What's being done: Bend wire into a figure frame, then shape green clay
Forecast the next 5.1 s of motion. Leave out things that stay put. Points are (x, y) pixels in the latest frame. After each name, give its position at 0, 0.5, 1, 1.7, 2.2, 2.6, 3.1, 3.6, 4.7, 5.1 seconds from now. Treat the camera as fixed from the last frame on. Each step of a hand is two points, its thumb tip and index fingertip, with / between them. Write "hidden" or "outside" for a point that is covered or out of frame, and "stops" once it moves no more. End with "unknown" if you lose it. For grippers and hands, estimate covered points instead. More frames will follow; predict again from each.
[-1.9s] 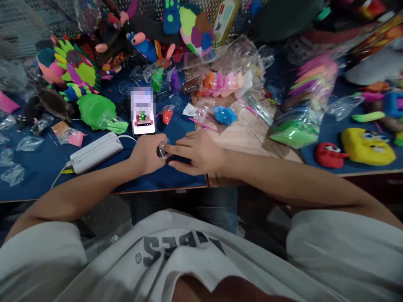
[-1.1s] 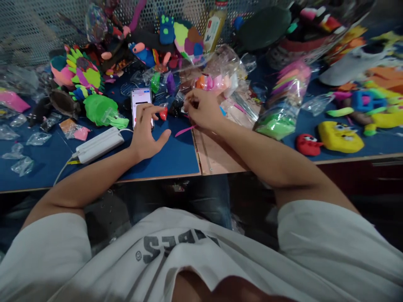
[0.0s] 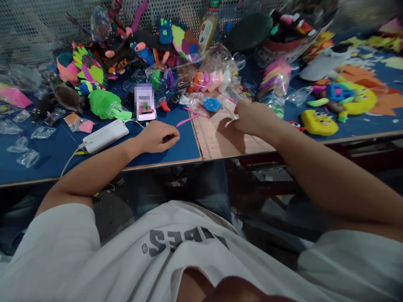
thin silver wire: (232, 118) (238, 131) (284, 161) (184, 137) (173, 120) (158, 101) (170, 113) (173, 125) (183, 123) (175, 122)
thin silver wire: hidden hidden hidden (186, 140) (178, 131) (259, 120) hidden hidden hidden hidden
left hand: (177, 139)/(177, 141) (178, 140)/(177, 143) (178, 141)/(176, 143) (173, 109)/(172, 113) (145, 79)/(146, 97) (116, 59)/(122, 75) (139, 80)/(139, 87) (159, 93)/(155, 96) (166, 118)/(164, 82) (168, 123)/(166, 95)
right hand: (237, 120)/(238, 113) (246, 158)/(252, 142) (287, 158)/(277, 153) (187, 149)/(191, 153) (196, 153)/(202, 155) (266, 119)/(263, 112) (212, 104)/(213, 96) (169, 132)/(164, 130) (169, 126)/(166, 125) (168, 129)/(166, 127)

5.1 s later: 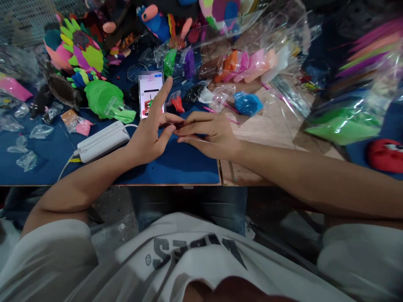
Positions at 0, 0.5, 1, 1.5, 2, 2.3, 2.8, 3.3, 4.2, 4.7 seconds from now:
thin silver wire: (186, 132) (179, 129) (182, 126) (183, 129) (182, 134) (175, 124) (170, 128) stops
left hand: (177, 132)/(177, 90) (178, 136)/(182, 99) (179, 121)/(179, 129) (180, 121)/(178, 129) (174, 115)/(171, 131) (184, 116)/(173, 133) (177, 109)/(170, 127) (175, 112)/(173, 124) (157, 88)/(162, 126) (170, 92)/(166, 132)
right hand: (176, 143)/(174, 140) (176, 139)/(173, 141) (181, 126)/(184, 129) (181, 130)/(187, 135) (180, 136)/(183, 137) (178, 141)/(181, 141) (188, 124)/(189, 103) (192, 124)/(190, 123) (197, 116)/(189, 121) (192, 120)/(188, 124)

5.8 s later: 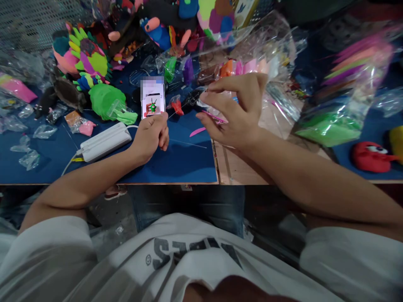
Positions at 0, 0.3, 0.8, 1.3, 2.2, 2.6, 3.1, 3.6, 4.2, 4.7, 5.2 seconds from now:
thin silver wire: (169, 133) (173, 135) (174, 132) (175, 130) (175, 129) (175, 126) (173, 128) (173, 129) (172, 129) (174, 128) (178, 125)
left hand: (172, 106)/(159, 135) (183, 117)/(173, 136) (181, 116)/(174, 133) (183, 115)/(173, 135) (176, 124)/(163, 137) (176, 115)/(165, 131) (177, 111)/(161, 122) (175, 109)/(160, 120) (179, 116)/(173, 117) (182, 128)/(181, 118) (189, 134)/(182, 133)
right hand: (195, 120)/(192, 99) (187, 122)/(184, 113) (183, 125)/(186, 119) (184, 122)/(188, 123) (190, 126)/(185, 126) (191, 123)/(185, 124) (177, 139)/(187, 141) (176, 141)/(182, 142) (175, 147)/(178, 139) (181, 137)/(184, 141) (186, 133)/(185, 138)

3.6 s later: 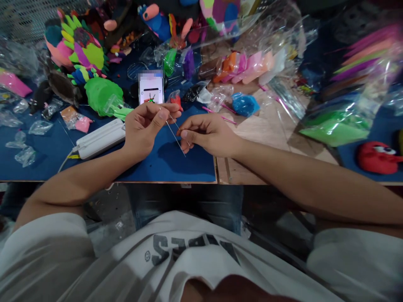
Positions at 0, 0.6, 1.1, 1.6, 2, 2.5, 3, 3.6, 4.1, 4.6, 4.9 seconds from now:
thin silver wire: (170, 126) (170, 126) (172, 126) (175, 122) (174, 119) (175, 119) (180, 112) (179, 111) (175, 114) (174, 119) (177, 126)
left hand: (172, 105)/(157, 116) (176, 112)/(170, 114) (179, 125)/(179, 115) (187, 132)/(180, 130) (182, 130)/(179, 130) (181, 124)/(177, 128) (187, 121)/(176, 125) (185, 124)/(176, 128) (174, 104)/(165, 113) (168, 105)/(164, 112) (175, 118)/(171, 123)
right hand: (173, 139)/(180, 140) (172, 145)/(176, 136) (179, 135)/(182, 139) (184, 130)/(183, 136) (176, 140)/(182, 135) (175, 140)/(183, 134) (174, 137)/(179, 135) (173, 145)/(180, 138) (188, 117)/(199, 90) (186, 125)/(185, 132) (179, 135)/(177, 138)

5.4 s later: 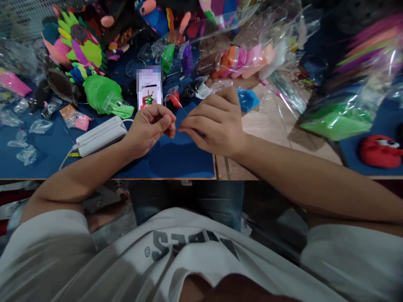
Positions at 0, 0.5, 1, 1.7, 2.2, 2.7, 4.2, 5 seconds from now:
thin silver wire: (176, 127) (180, 114) (177, 113) (177, 107) (181, 107) (181, 111) (182, 116) (179, 110)
left hand: (177, 117)/(170, 124) (182, 119)/(173, 120) (185, 120)/(173, 123) (189, 123)/(178, 121) (188, 127)/(177, 124) (186, 133)/(178, 135) (189, 145)/(169, 135) (185, 133)/(176, 127)
right hand: (178, 130)/(178, 127) (179, 122)/(182, 126) (172, 127)/(178, 130) (176, 122)/(181, 129) (176, 125)/(179, 129) (178, 127)/(182, 132) (174, 137)/(185, 140) (174, 128)/(190, 130)

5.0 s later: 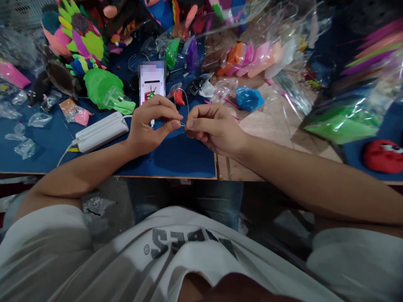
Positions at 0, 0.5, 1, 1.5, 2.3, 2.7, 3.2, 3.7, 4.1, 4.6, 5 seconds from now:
thin silver wire: (182, 107) (182, 109) (181, 108) (178, 112) (175, 117) (177, 118) (180, 122) (183, 123) (185, 124) (186, 115) (189, 110)
left hand: (188, 131)/(178, 125) (183, 127)/(173, 135) (181, 121)/(180, 122) (186, 118)/(178, 120) (191, 131)/(176, 123) (180, 125)/(181, 104) (179, 134)/(187, 116) (176, 128)/(184, 122) (178, 129)/(181, 128) (182, 125)/(179, 131) (187, 129)/(181, 128)
right hand: (177, 125)/(193, 129) (176, 128)/(190, 133) (175, 125)/(190, 130) (178, 127)/(185, 129) (183, 130)/(185, 126) (178, 119)/(182, 125) (177, 130)/(175, 136) (164, 134)/(183, 130) (167, 140)/(178, 140) (171, 136)/(182, 138) (176, 130)/(186, 134)

